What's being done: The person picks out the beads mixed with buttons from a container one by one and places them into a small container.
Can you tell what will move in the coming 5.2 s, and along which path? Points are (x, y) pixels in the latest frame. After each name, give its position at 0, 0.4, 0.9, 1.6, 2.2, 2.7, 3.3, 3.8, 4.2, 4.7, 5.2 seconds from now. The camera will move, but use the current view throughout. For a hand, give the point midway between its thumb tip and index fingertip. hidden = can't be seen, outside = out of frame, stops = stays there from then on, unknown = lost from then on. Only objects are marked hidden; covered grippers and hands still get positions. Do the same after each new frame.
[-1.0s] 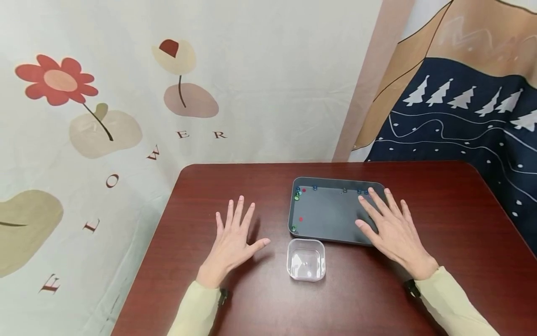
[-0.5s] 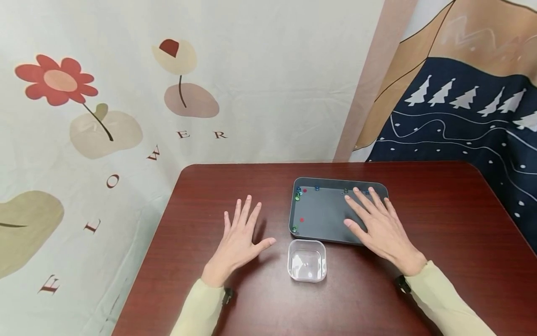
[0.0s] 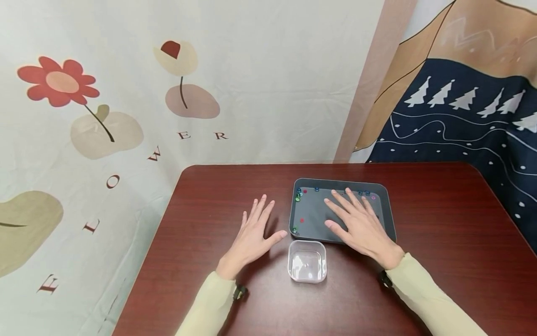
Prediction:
green glass bead: (294, 231) (294, 231) (294, 231) (294, 231) (294, 229) (296, 227) (310, 219) (317, 235) (316, 250) (316, 263) (319, 266)
right hand: (319, 213) (305, 217) (293, 223) (287, 230) (286, 231) (290, 227) (302, 222) (310, 239) (309, 254) (309, 262) (333, 240)

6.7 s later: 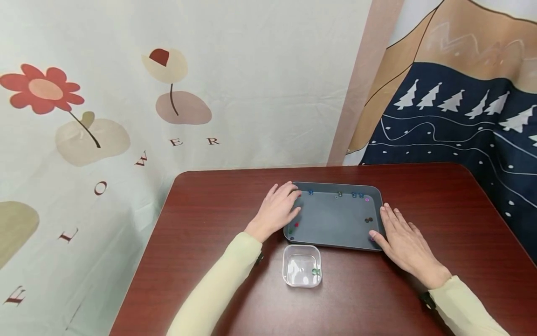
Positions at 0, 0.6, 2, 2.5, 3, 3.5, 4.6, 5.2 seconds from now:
blue glass bead: (310, 193) hidden hidden (312, 203) (316, 202) (308, 217) (298, 260) (300, 266)
left hand: (293, 201) (307, 197) (308, 202) (308, 206) (309, 206) (303, 219) (293, 263) (295, 268)

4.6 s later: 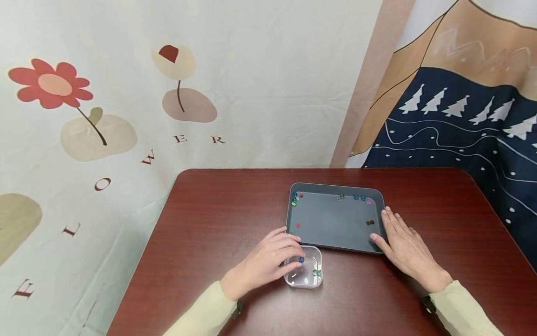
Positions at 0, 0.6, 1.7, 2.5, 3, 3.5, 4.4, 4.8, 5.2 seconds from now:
blue glass bead: (301, 259) (303, 265) (289, 271) stops
left hand: (295, 263) (296, 268) (288, 233) (295, 206) (289, 205) (288, 204) (290, 204) (292, 202) (291, 208)

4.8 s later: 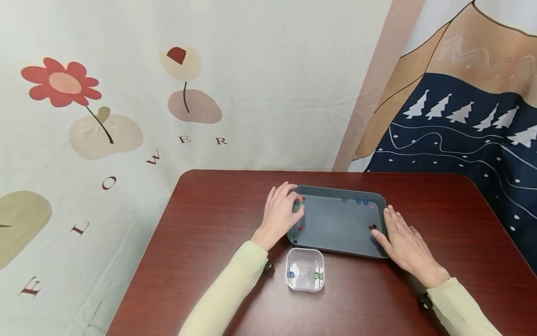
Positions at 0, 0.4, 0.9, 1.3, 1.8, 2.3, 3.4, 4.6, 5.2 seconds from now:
light green glass bead: (302, 203) (303, 209) (307, 230) (306, 252) (305, 266) (307, 270) (318, 283) stops
left hand: (294, 205) (294, 211) (299, 233) (299, 254) (297, 269) (298, 271) (291, 272) (295, 270) (299, 270)

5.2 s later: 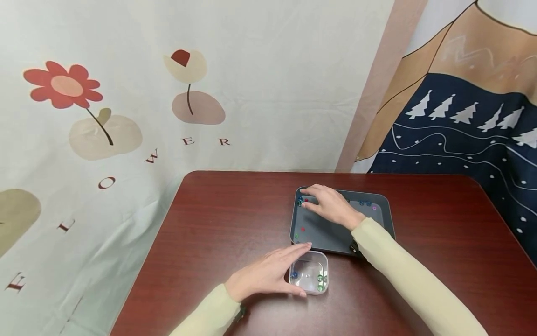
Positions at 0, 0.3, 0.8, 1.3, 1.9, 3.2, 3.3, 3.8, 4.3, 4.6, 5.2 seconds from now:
dark green glass bead: (300, 203) (300, 203) (300, 203) (300, 203) (301, 205) (323, 209) (324, 213) (324, 239) (320, 257) (320, 265) (318, 271)
right hand: (294, 199) (293, 200) (292, 203) (291, 206) (292, 208) (315, 212) (316, 216) (317, 242) (313, 260) (311, 269) (309, 273)

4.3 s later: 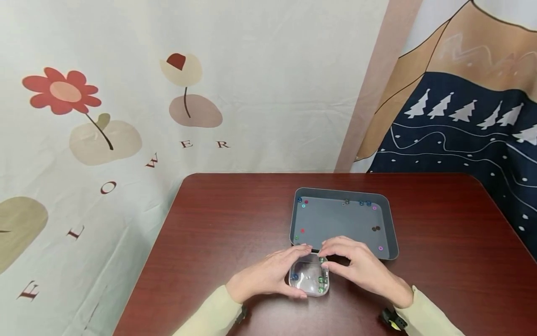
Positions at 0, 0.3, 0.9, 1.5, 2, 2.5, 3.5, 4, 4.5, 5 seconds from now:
dark green glass bead: (321, 260) (321, 268) (320, 274) (319, 269) stops
right hand: (314, 263) (313, 272) (311, 277) (311, 267) (318, 232) (312, 207) (294, 200) (293, 203) stops

